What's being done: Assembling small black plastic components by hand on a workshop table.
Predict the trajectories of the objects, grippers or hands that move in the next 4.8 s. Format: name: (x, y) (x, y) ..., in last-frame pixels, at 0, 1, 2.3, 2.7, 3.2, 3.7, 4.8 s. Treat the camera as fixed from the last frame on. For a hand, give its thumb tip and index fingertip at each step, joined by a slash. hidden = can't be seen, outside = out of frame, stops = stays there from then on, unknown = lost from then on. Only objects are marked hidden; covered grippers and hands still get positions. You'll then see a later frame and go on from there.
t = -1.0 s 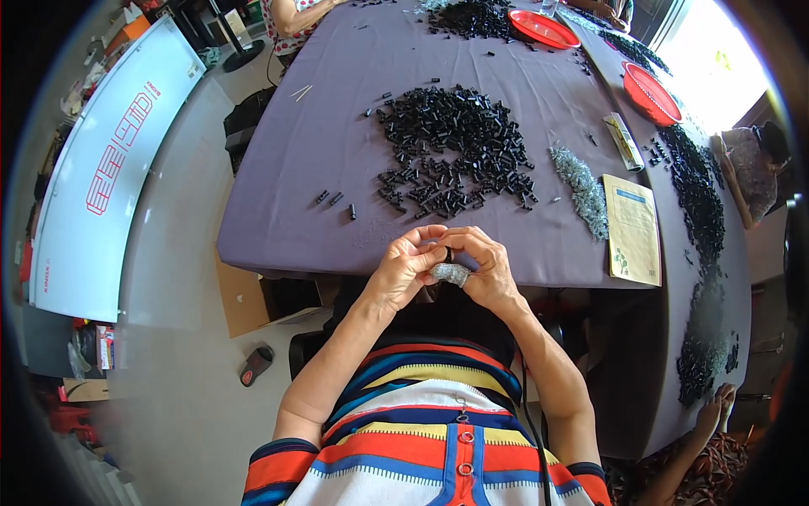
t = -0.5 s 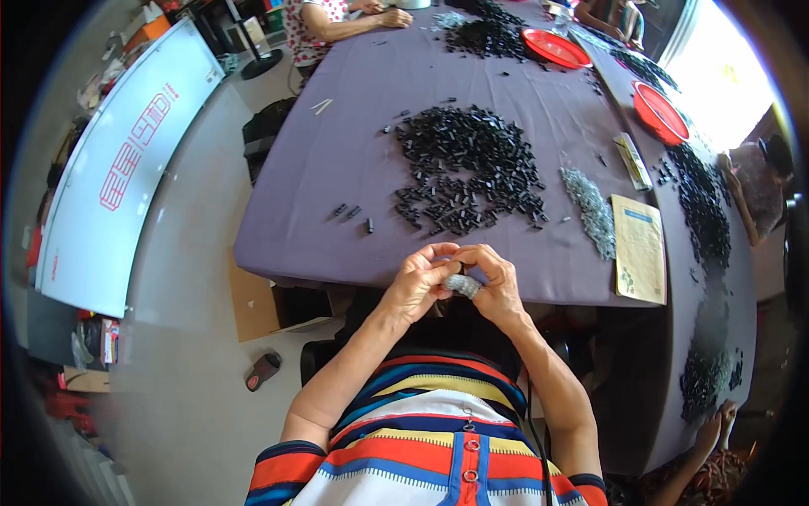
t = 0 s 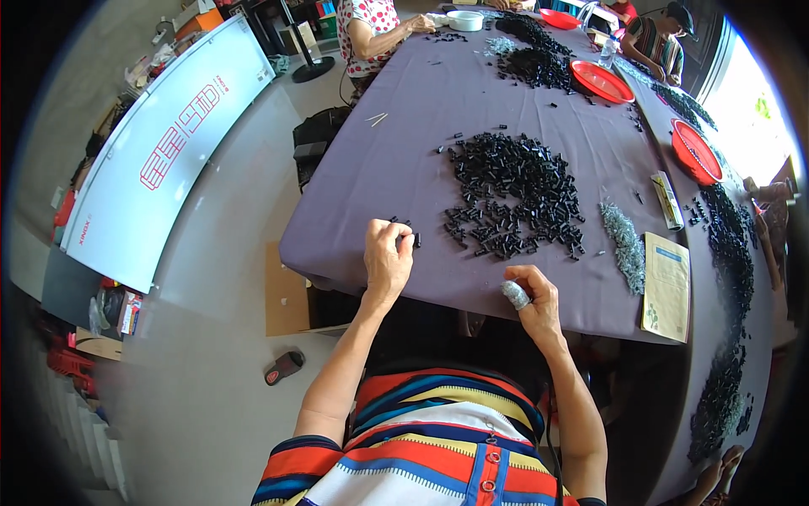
small bunch of assembled black plastic components: (412, 237) hidden hidden (288, 298) hidden hidden hidden
left hand: (411, 238)/(406, 231) (400, 215)/(397, 212) (368, 221)/(367, 235) (268, 284)/(286, 288) (300, 271)/(314, 281) (276, 248)/(273, 241) (568, 288)/(572, 279)
right hand: (506, 288)/(510, 272) (507, 291)/(508, 278) (508, 291)/(505, 280) (513, 290)/(508, 278) (511, 292)/(509, 280) (548, 269)/(546, 259) (574, 292)/(574, 284)

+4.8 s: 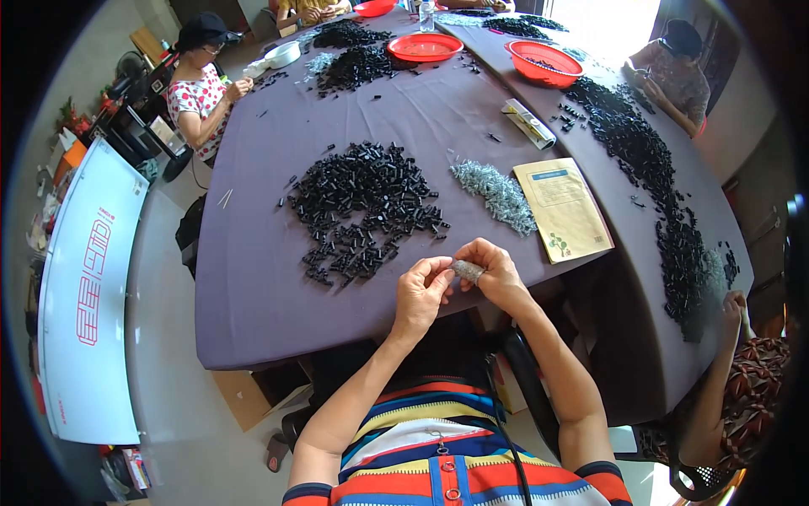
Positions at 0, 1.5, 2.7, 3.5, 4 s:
left hand: (451, 269)/(452, 257) (438, 248)/(442, 273) (418, 241)/(417, 240) (446, 213)/(438, 210) (444, 209)/(442, 207)
right hand: (461, 268)/(457, 261) (460, 263)/(453, 247) (456, 243)/(454, 241) stops

